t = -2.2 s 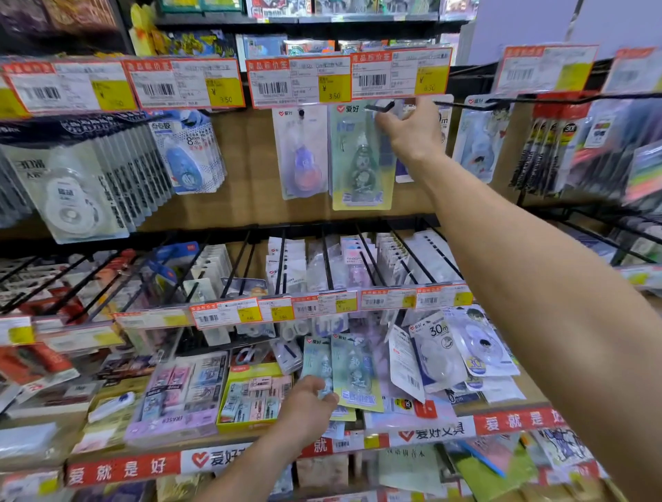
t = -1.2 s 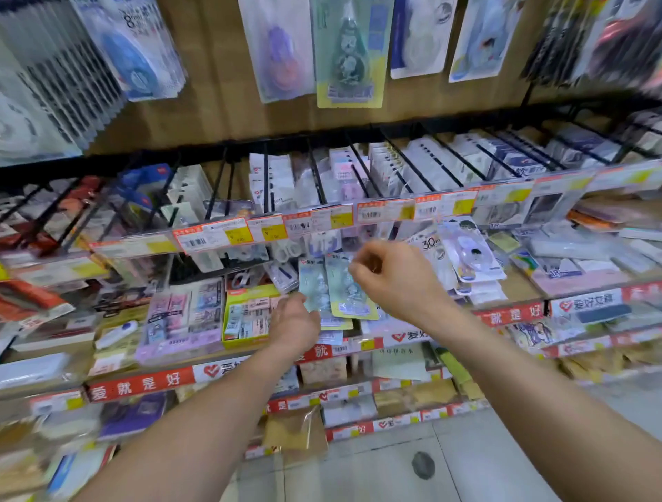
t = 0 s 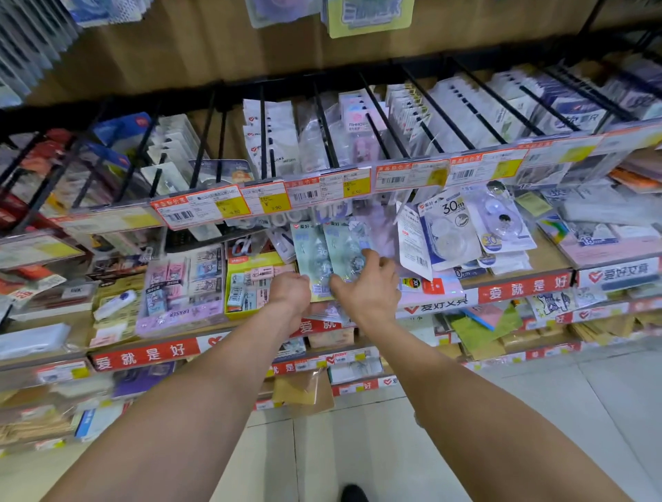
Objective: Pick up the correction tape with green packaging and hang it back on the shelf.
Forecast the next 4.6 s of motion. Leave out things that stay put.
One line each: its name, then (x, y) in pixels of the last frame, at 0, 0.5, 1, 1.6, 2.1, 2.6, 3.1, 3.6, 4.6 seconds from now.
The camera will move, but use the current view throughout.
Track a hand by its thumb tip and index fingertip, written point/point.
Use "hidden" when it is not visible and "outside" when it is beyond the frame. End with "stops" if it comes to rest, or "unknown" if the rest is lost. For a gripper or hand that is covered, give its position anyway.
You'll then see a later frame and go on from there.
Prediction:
green correction tape pack: (350, 248) (345, 261) (353, 271) (346, 299) (346, 342) (415, 332) (448, 249) outside outside
green correction tape pack: (312, 259) (307, 266) (311, 273) (302, 298) (297, 323) (343, 322) (347, 271) (336, 253) (318, 254)
left hand: (308, 280)/(309, 278) (304, 290)/(300, 289) (292, 292)/(295, 292) (293, 323)/(297, 323) (302, 363)/(309, 361) (343, 359)/(350, 356) (342, 316)/(352, 312) (300, 303)/(307, 300) (278, 303)/(288, 303)
right hand: (333, 278)/(363, 256) (324, 294)/(366, 268) (329, 301)/(382, 269) (313, 341)/(384, 293) (342, 343)/(373, 333) (410, 296)/(407, 280) (440, 148)/(453, 164) outside outside

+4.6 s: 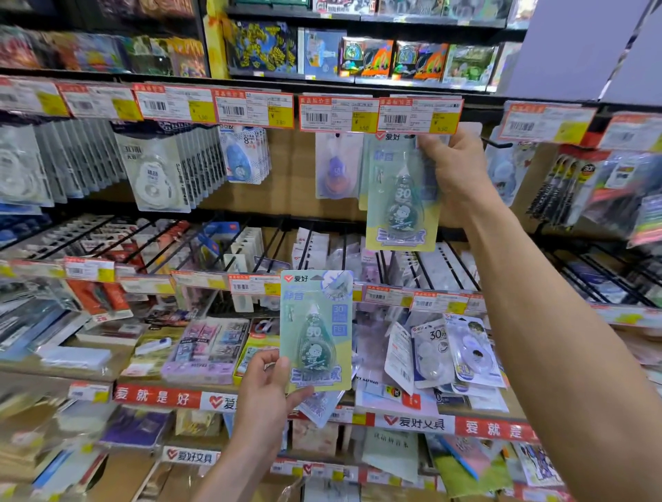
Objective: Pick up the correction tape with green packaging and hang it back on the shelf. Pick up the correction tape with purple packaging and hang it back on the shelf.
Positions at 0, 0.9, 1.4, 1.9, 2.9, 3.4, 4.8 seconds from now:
green correction tape pack: (402, 193) (391, 176) (393, 176) hidden hidden hidden hidden
green correction tape pack: (317, 330) (343, 304) (379, 292) (400, 191) (391, 178) (385, 208) (385, 208)
purple correction tape pack: (322, 406) (322, 406) (322, 406) (322, 406) (322, 406) (322, 406) (330, 375)
left hand: (281, 354)/(287, 357) (307, 329)/(315, 332) (344, 317)/(349, 318) (337, 342)/(336, 342) (337, 320)/(332, 296) (322, 342)/(317, 316) (323, 422)/(302, 372)
right hand: (417, 137)/(410, 134) (408, 172)/(409, 177) (390, 248)/(393, 249) (410, 152)/(421, 148) (405, 134)/(418, 142) (409, 171)/(427, 164) (321, 415)/(316, 413)

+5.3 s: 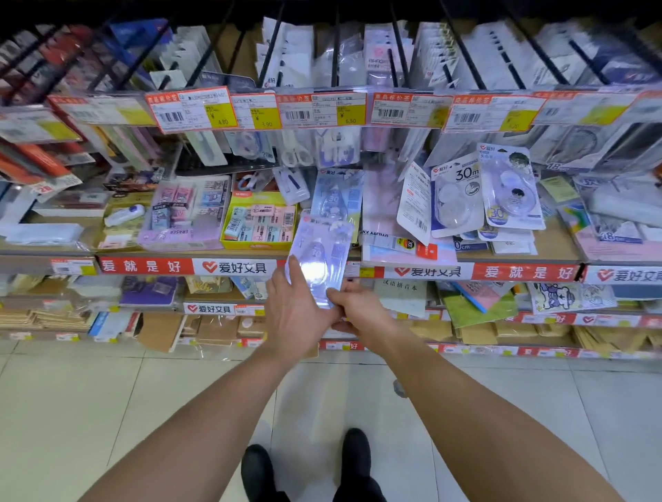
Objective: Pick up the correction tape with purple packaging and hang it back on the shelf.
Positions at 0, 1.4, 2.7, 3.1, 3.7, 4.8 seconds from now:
purple correction tape pack: (319, 259) (264, 264) (270, 262) (271, 261) (335, 254) (295, 113)
blue and yellow correction tape pack: (338, 199) (338, 199) (324, 202) (334, 216) (464, 237) outside
left hand: (338, 304)/(292, 258) (298, 312)/(240, 279) (302, 310)/(246, 275) (304, 311)/(244, 274) (363, 325)/(296, 259) (361, 216)/(245, 150)
right hand: (328, 293)/(323, 290) (330, 245)/(327, 251) (317, 215)/(345, 201) (345, 222)/(342, 216) (443, 221)/(444, 214) outside

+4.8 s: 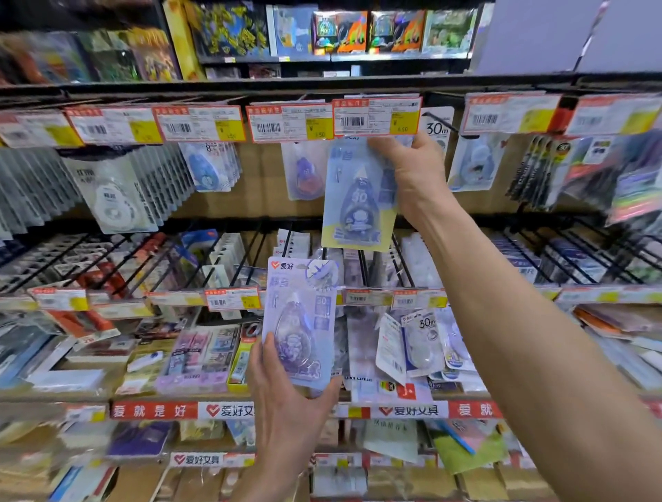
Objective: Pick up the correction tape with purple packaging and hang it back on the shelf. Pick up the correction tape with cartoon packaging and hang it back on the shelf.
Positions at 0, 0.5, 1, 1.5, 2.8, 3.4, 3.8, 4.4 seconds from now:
purple correction tape pack: (300, 322) (303, 319) (316, 304) (356, 277) (368, 177) (353, 202) stops
blue and yellow correction tape pack: (360, 195) (372, 190) (360, 180) (361, 178) hidden hidden hidden hidden
left hand: (340, 372)/(267, 329) (341, 371)/(271, 325) (352, 361)/(281, 312) (387, 341)/(319, 284) (351, 323)/(326, 280) (352, 349)/(333, 310) (372, 400)/(363, 376) (384, 358)/(373, 362)
right hand: (368, 143)/(375, 136) (378, 136)/(388, 128) (379, 141)/(404, 131) (367, 237)/(370, 240) (377, 131)/(400, 126) (407, 270)/(404, 265) (424, 395)/(424, 399) (445, 364)/(454, 377)

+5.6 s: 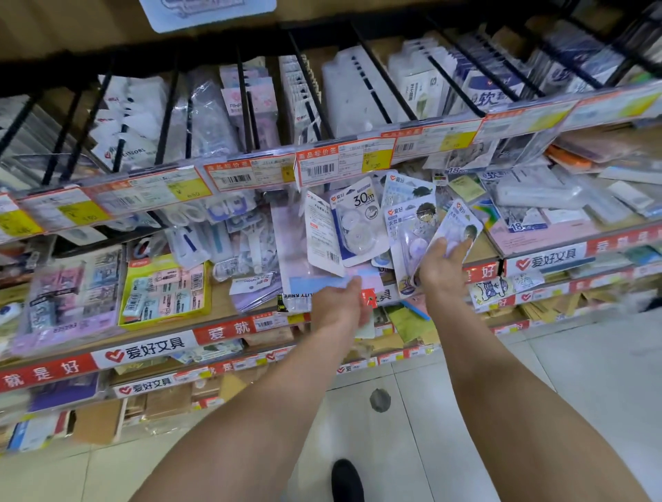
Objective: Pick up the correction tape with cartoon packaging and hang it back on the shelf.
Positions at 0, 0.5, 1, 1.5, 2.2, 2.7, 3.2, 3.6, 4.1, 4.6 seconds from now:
cartoon correction tape pack: (453, 236) (438, 245) (439, 254) (457, 258) (452, 281) (465, 299) (640, 214) outside outside outside
cartoon correction tape pack: (410, 243) (410, 243) (408, 238) (409, 238) (381, 271) (360, 270) (418, 231) (450, 183) (466, 142) (431, 113)
slim red-topped refill packet: (367, 299) (451, 370) (451, 370) (451, 370) (451, 370) (451, 370) (451, 370) (451, 370) (451, 370) hidden
left hand: (357, 277)/(360, 297) (398, 291)/(396, 286) (402, 288)/(407, 288) (389, 288)/(401, 283) (351, 308)/(368, 297) (329, 318)/(344, 311) (379, 293)/(381, 279) (404, 257)/(417, 243) (406, 229)/(432, 217) (376, 211)/(391, 194)
right hand: (446, 239)/(470, 243) (431, 238)/(459, 249) (429, 246)/(461, 270) (462, 251)/(465, 261) (455, 274)/(458, 265) (461, 234)/(457, 233) (550, 154)/(573, 127) (623, 68)/(616, 72) outside outside

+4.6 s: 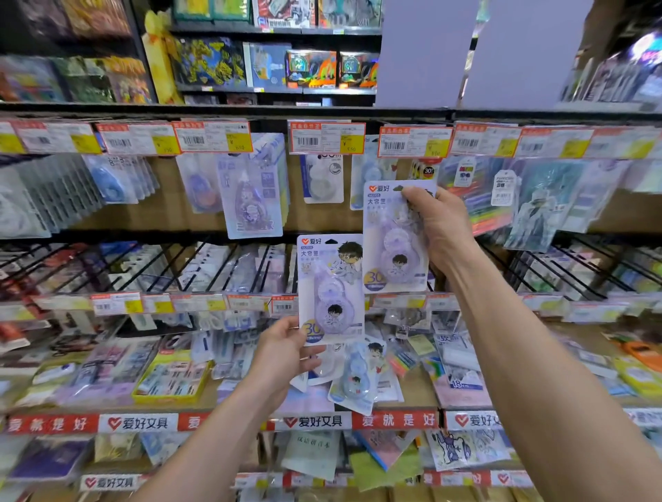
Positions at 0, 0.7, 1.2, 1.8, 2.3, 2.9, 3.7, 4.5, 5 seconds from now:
cartoon correction tape pack: (397, 236) (385, 200) (397, 202) (380, 190) (372, 183) (382, 185) hidden hidden hidden
cartoon correction tape pack: (331, 289) (318, 293) (323, 292) (320, 286) (335, 277) (372, 272) (389, 198) (380, 183) (378, 178)
left hand: (301, 331)/(311, 324) (289, 332)/(300, 324) (296, 332)/(305, 326) (291, 327)/(299, 321) (304, 317)/(309, 308) (339, 307)/(348, 303) (332, 316)/(320, 280) (329, 327)/(320, 287) (330, 356)/(331, 333)
right hand: (402, 193)/(404, 194) (399, 155)/(398, 154) (404, 157)/(399, 151) (393, 149)/(396, 153) (383, 155)/(392, 168) (383, 235)/(384, 231) (404, 163)/(405, 155) (394, 149)/(404, 163) (390, 184)/(400, 183)

